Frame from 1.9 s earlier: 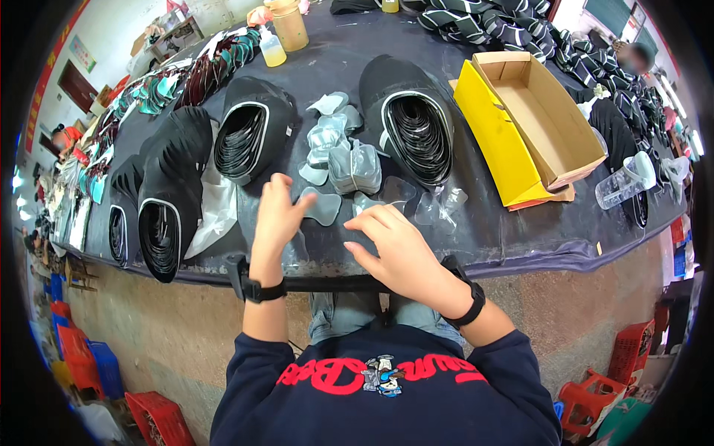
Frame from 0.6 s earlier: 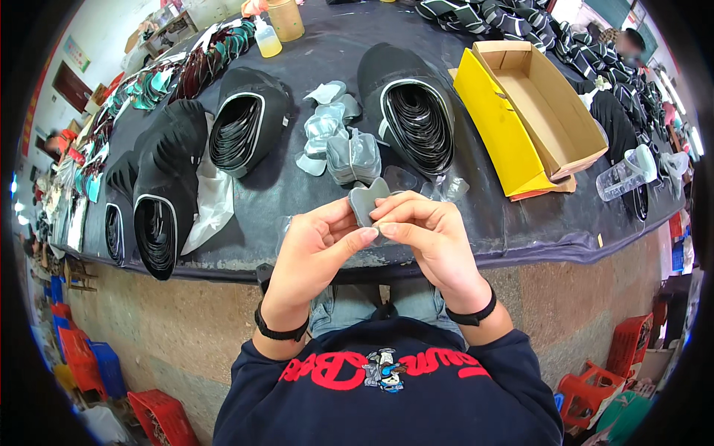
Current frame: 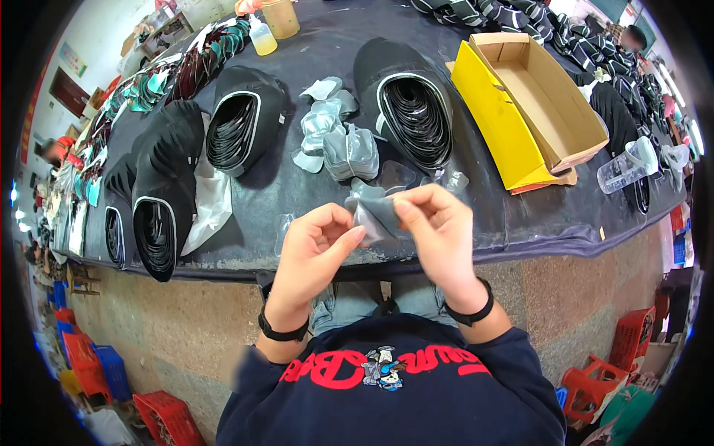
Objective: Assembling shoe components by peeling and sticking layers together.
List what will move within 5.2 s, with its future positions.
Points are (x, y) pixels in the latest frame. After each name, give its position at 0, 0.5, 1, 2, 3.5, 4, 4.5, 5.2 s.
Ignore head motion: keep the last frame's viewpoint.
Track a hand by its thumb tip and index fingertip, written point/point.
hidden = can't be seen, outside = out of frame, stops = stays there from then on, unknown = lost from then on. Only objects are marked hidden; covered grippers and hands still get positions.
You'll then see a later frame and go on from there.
gray adhesive heel patch: (369, 226) (353, 214) (379, 246) (384, 254) (390, 254) (390, 255) (388, 259) (383, 250)
gray adhesive heel patch: (383, 210) (404, 205) stops
left hand: (361, 231)/(357, 230) (331, 222)/(328, 227) (374, 226)/(373, 209) (374, 240)/(378, 224) (378, 246)/(383, 230) (379, 247)/(383, 231) (377, 242)/(381, 225) (372, 216)/(378, 216)
right hand: (399, 203)/(395, 202) (422, 196)/(425, 180) (409, 219)/(402, 218) (406, 234)/(405, 217) (413, 222)/(419, 218) (411, 225)/(418, 215) (405, 229)/(409, 224) (399, 247)/(401, 246)

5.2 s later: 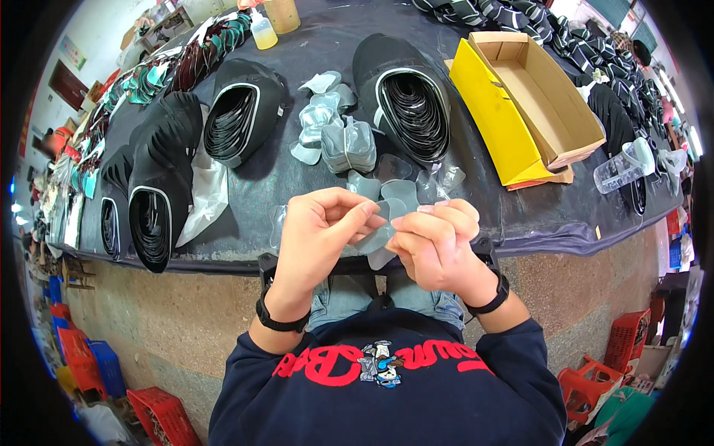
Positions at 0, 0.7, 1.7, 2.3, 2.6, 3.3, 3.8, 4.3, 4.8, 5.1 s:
gray adhesive heel patch: (379, 242) (453, 247) (449, 239) (505, 258) (456, 256) (439, 259) (429, 255) (429, 254) (407, 240) (398, 247)
black fabric shoe upper: hidden hidden (410, 107) (312, 151) (269, 260) (396, 266) (385, 267) (386, 271) (391, 270) (394, 266)
clear plastic film: (377, 213) hidden hidden hidden (277, 183) stops
left hand: (368, 205)/(374, 206) (286, 179)/(270, 155) (372, 107)/(374, 112) (207, 196)/(222, 129) (159, 276)/(177, 216) (376, 232)/(393, 230) (371, 227)/(398, 226) (390, 239)/(404, 236) (367, 236)/(379, 223) (353, 247)/(369, 233)
right hand: (395, 237)/(397, 236) (474, 218)/(488, 203) (466, 235)/(467, 227) (528, 250)/(516, 246) (472, 248)/(467, 243) (423, 258)/(433, 232) (413, 265)/(425, 227) (416, 256)/(423, 226) (433, 234)/(438, 238) (426, 232)/(433, 243)

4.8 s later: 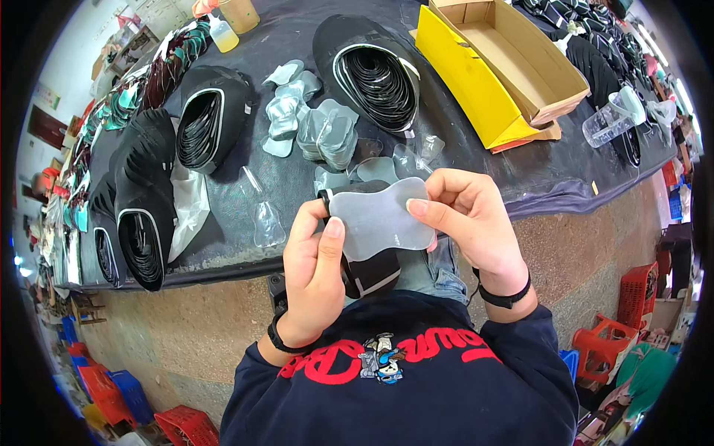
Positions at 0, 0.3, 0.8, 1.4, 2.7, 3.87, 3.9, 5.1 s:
gray adhesive heel patch: (380, 220) (371, 229) (356, 217) (396, 214) (370, 212) (374, 229) (374, 229) (356, 217)
black fabric shoe upper: (368, 254) (369, 250) (369, 252) (371, 239) (374, 251) (373, 244) (373, 244) (296, 227)
left hand: (336, 221)/(349, 205) (322, 235)/(339, 218) (324, 222)/(337, 209) (339, 206)/(346, 209) (329, 229)/(332, 212) (369, 239)/(374, 215) (371, 241)/(376, 216) (336, 263)/(343, 245)
right hand: (408, 210)/(416, 213) (399, 208)/(410, 219) (379, 216)/(395, 212) (409, 200)/(424, 171) (408, 187)/(419, 198) (406, 214)/(409, 168) (406, 215)/(409, 169) (372, 243)/(370, 237)

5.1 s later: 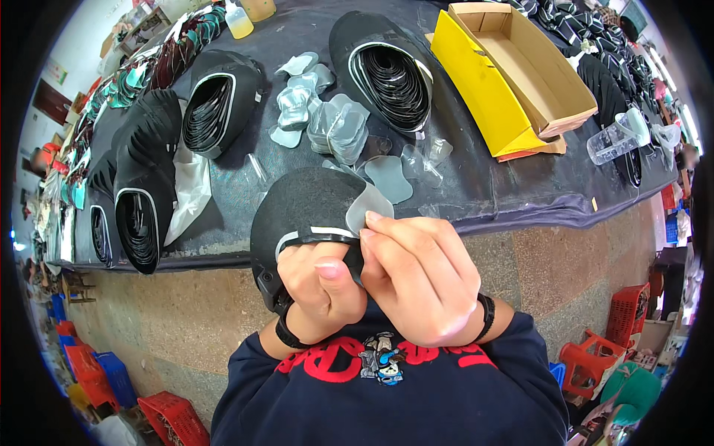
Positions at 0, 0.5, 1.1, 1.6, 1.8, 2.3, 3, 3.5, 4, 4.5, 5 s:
gray adhesive heel patch: (367, 212) (360, 208) (365, 211) (350, 220) (329, 220) (348, 230) (332, 253) (352, 281) (351, 286) (368, 283) (375, 282)
black fabric shoe upper: (306, 217) (300, 215) (301, 217) (315, 210) (305, 210) (323, 213) (327, 225) (334, 240) (328, 242) (355, 245) (335, 230)
translucent white backing sheet: (371, 205) (365, 202) (370, 207) (377, 216) (351, 220) (375, 219) (396, 299) hidden hidden hidden hidden
left hand: (344, 256)/(350, 239) (351, 250)/(355, 226) (361, 259)/(357, 231) (362, 228)/(353, 244) (331, 228)/(327, 211) (362, 245)/(353, 227) (292, 253)/(308, 211) (315, 279)/(329, 227) (311, 286)/(323, 232) (353, 299)/(357, 235) (373, 270)/(368, 267)
right hand: (382, 239)/(381, 232) (373, 236)/(375, 227) (378, 236)/(384, 229) (389, 226)/(406, 215) (454, 191)/(468, 180) (382, 216)/(400, 226) (426, 269)/(420, 228) (363, 243)/(368, 242) (354, 253)/(368, 253) (377, 241)/(366, 230) (373, 259)/(373, 245)

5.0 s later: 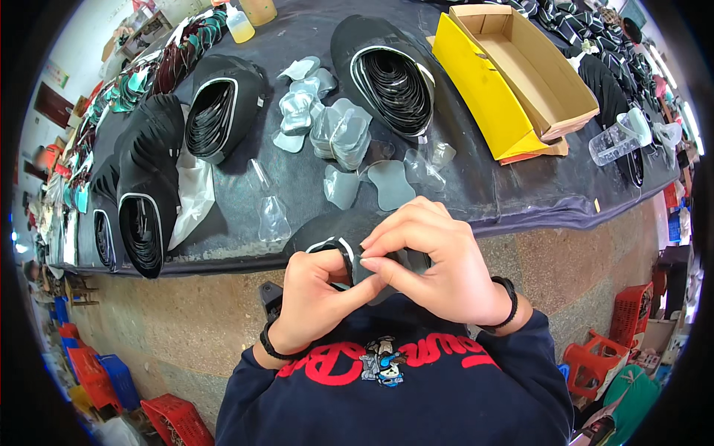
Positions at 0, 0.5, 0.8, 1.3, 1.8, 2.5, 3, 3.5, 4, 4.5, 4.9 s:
gray adhesive heel patch: (379, 288) (380, 295) (384, 289) (389, 281) (383, 268) (388, 309) (372, 276) (398, 310) (409, 323) (394, 328) (381, 305)
black fabric shoe upper: (340, 236) (335, 239) (333, 238) (349, 240) (365, 235) (375, 258) (361, 259) (423, 295) (378, 285) (368, 279) (377, 277)
left hand: (378, 276)/(372, 272) (380, 277)/(366, 290) (391, 287)/(371, 287) (393, 296)/(388, 282) (370, 272)/(373, 235) (349, 278)/(371, 266) (334, 278)/(351, 235) (375, 324)/(391, 302) (407, 337)/(375, 331) (380, 329)/(373, 322) (368, 324)/(380, 305)
right hand: (378, 265)/(378, 252) (375, 264)/(370, 252) (369, 267)/(372, 261) (381, 252)/(372, 237) (403, 239)/(400, 212) (411, 269)/(395, 277) (416, 253)/(395, 261) (404, 264)/(383, 274) (410, 308)/(411, 297) (396, 310)/(395, 300) (405, 324)/(384, 263)

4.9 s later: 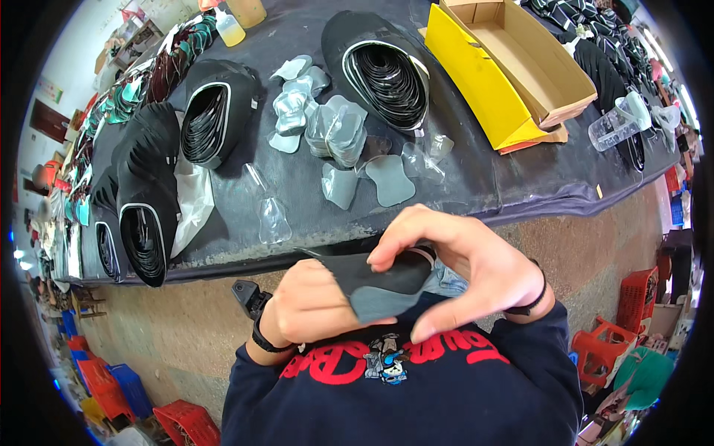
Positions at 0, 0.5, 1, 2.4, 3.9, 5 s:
gray adhesive heel patch: (383, 303) (362, 280) (363, 275) (379, 275) (389, 292) (419, 314)
black fabric shoe upper: (377, 275) (359, 261) (358, 250) (363, 239) (365, 250) (388, 260)
left hand: (372, 322)/(382, 303) (364, 304)/(365, 282) (357, 297)/(362, 269) (377, 291)/(380, 248) (371, 267)/(385, 252) (281, 277)/(318, 277)
right hand: (407, 322)/(383, 261) (394, 268)/(396, 258) (404, 265)/(422, 255) (394, 235)/(377, 250) (390, 279)/(377, 268) (455, 333)/(436, 271)

